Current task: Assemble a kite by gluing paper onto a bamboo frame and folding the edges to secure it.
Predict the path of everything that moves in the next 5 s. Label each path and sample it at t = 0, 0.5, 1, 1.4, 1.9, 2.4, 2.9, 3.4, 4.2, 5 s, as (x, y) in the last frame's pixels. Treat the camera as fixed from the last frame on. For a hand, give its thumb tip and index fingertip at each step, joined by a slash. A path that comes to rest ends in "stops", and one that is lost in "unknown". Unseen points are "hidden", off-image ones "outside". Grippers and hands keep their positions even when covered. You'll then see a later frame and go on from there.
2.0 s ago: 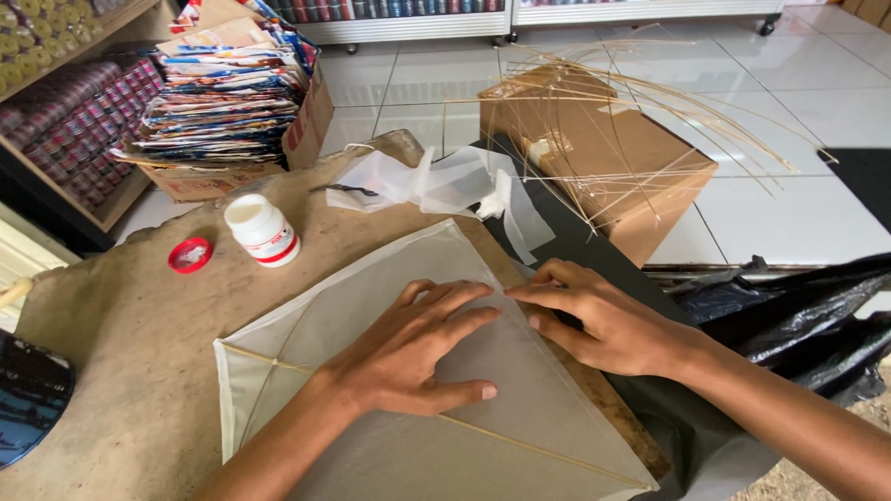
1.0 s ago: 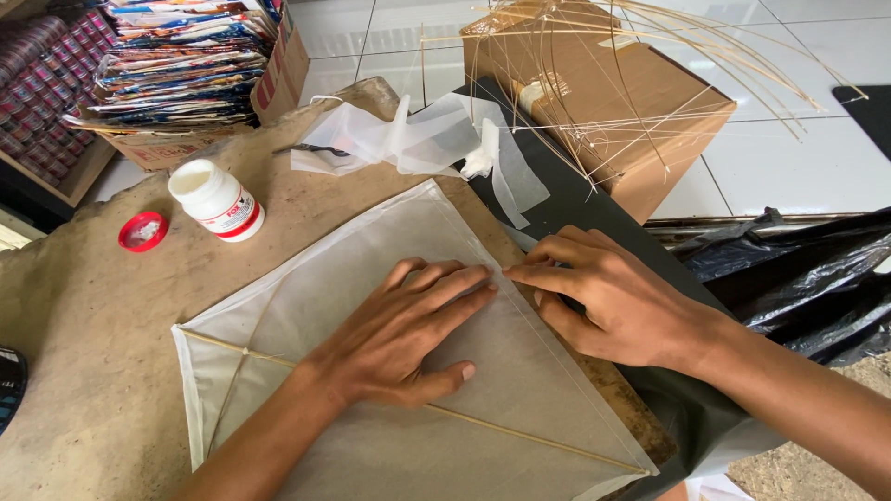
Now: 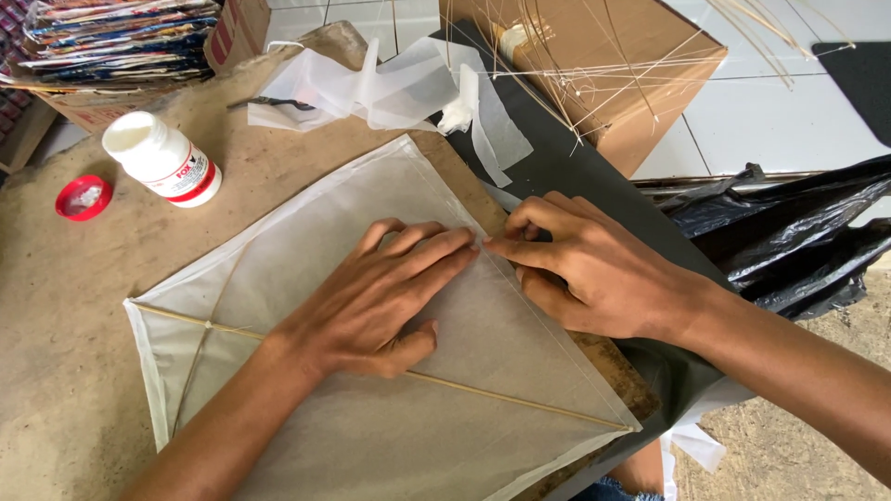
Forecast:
left hand: (432, 332)/(474, 253) (428, 328)/(473, 253) (425, 320)/(473, 248) stops
right hand: (519, 273)/(480, 247) (516, 267)/(479, 246) (516, 266)/(477, 243) (518, 268)/(476, 244) (525, 283)/(499, 270) (530, 293)/(480, 244) (537, 307)/(500, 276) (544, 303)/(493, 266) (549, 306)/(546, 301) (529, 283)/(481, 229)

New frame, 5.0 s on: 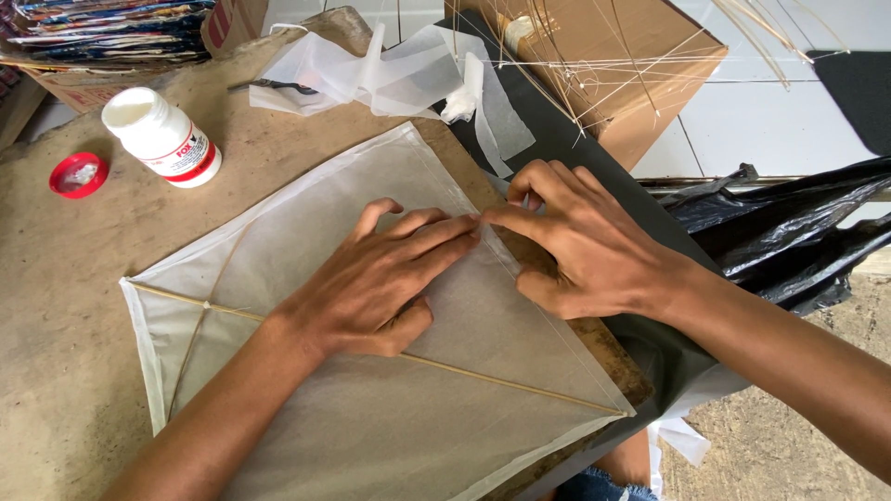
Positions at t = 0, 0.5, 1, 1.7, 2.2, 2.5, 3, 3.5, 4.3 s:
left hand: (424, 304)/(476, 238) (426, 304)/(477, 240) (419, 308)/(475, 245) (402, 299)/(452, 250) (400, 307)/(431, 262) (389, 310)/(410, 278) (360, 296)/(390, 256) (283, 329)/(286, 298) (319, 323)/(321, 296)
right hand: (528, 273)/(482, 218) (552, 296)/(543, 293) (572, 289)/(557, 284) (586, 232)/(555, 232) (311, 137)/(277, 110) (300, 92)/(271, 55) (333, 94)/(304, 62) (193, 167)/(160, 132) (262, 179)/(241, 152)

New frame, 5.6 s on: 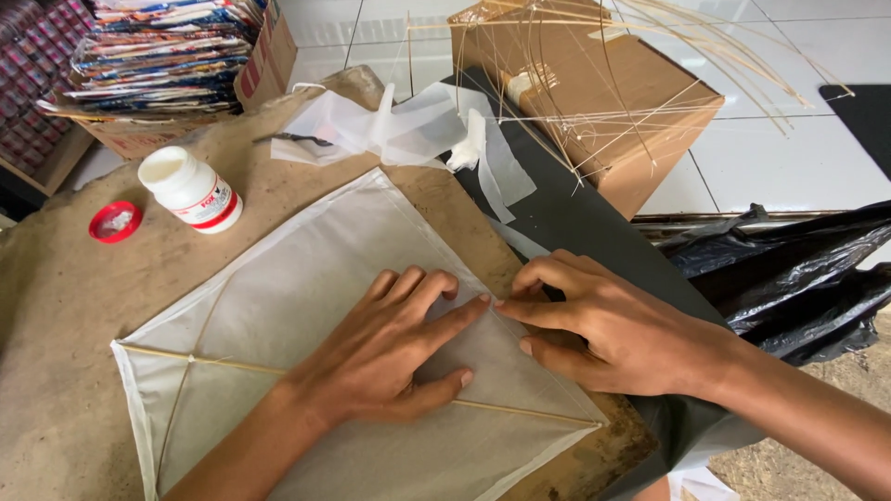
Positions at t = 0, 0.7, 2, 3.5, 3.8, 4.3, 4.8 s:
left hand: (470, 378)/(487, 302) (463, 369)/(484, 299) (453, 357)/(488, 297) (449, 351)/(488, 294) (451, 348)/(492, 299) (450, 331)/(491, 307) (449, 319)/(481, 307)
right hand: (525, 348)/(490, 314) (536, 364)/(504, 318) (542, 378)/(502, 313) (548, 380)/(569, 367) (570, 340)/(544, 339) (531, 371)/(512, 337) (525, 379)/(506, 349)

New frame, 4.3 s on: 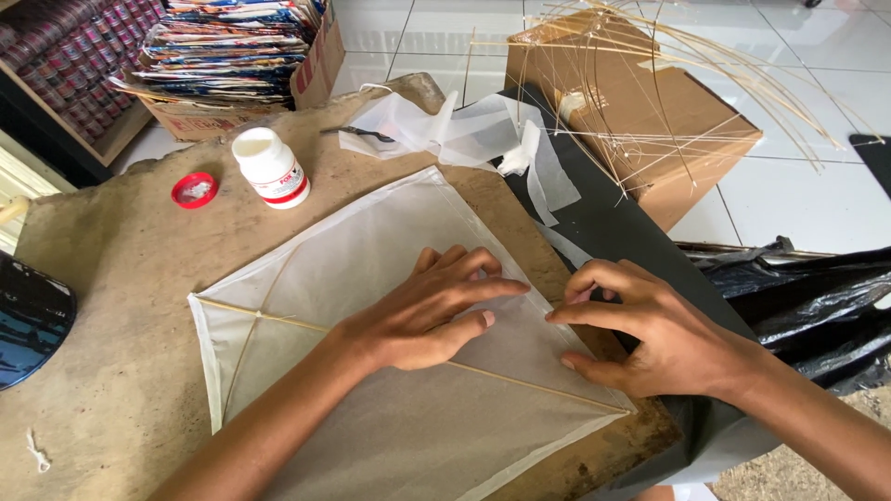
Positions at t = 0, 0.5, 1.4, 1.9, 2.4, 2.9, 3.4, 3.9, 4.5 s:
left hand: (489, 314)/(527, 299) (490, 303)/(518, 297) (342, 268)/(336, 239) (341, 277)/(336, 255) (343, 279)/(344, 247) (346, 278)/(347, 252) (352, 281)/(350, 260) (481, 313)/(481, 284) (525, 323)/(538, 270)
right hand: (561, 359)/(548, 325) (555, 366)/(541, 334) (369, 182)/(356, 150) (303, 167)/(289, 149) (309, 171)/(299, 152) (311, 171)/(298, 146) (322, 177)/(304, 142) (547, 270)/(510, 219) (584, 318)/(549, 279)

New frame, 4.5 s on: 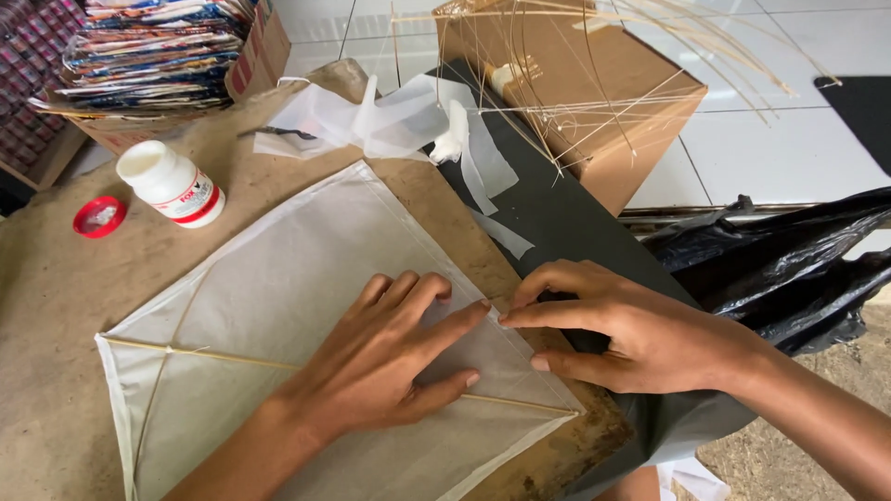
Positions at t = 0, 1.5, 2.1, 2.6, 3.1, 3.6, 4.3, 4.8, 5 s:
left hand: (474, 375)/(483, 312) (467, 364)/(492, 325) (466, 362)/(490, 322) (469, 364)/(491, 325) (471, 363)/(493, 323) (473, 363)/(496, 325) stops
right hand: (536, 367)/(493, 327) (553, 390)/(511, 342) (553, 394)/(512, 340) (566, 414)/(523, 371) (563, 410)/(522, 362) (567, 413)/(517, 350) (587, 439)/(555, 397) (590, 435)/(565, 402) (564, 414)/(512, 348)

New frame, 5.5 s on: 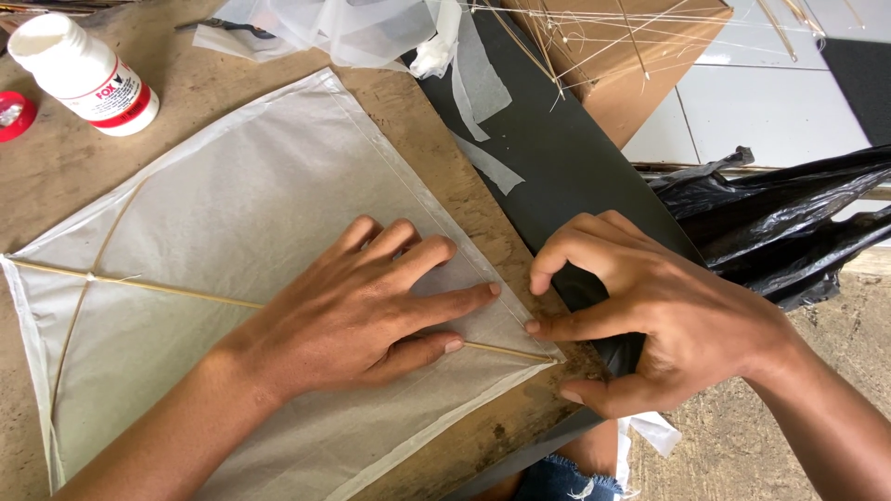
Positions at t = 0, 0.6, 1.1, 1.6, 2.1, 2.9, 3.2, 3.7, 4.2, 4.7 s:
white paper kite with bamboo frame: (262, 305) (262, 305) (262, 305) (262, 305) (330, 322) (344, 308) (337, 329) (335, 356) (336, 354) (321, 358)
left hand: (459, 340)/(489, 297) (462, 354)/(491, 301) (451, 378)/(480, 312) (361, 374)/(391, 309) (310, 185)/(329, 164) (304, 128)/(321, 113) (299, 140)/(316, 126) (278, 177)/(288, 166) (241, 181)/(250, 162) (231, 171)/(251, 157)
right hand: (563, 401)/(535, 353) (545, 335)/(529, 301) (480, 207)/(501, 200) (330, 177)/(345, 155) (391, 138)/(376, 104) (412, 148)/(405, 115) (409, 152)/(399, 113) (363, 141)/(346, 100) (309, 122)/(293, 83) (399, 179)/(391, 141)

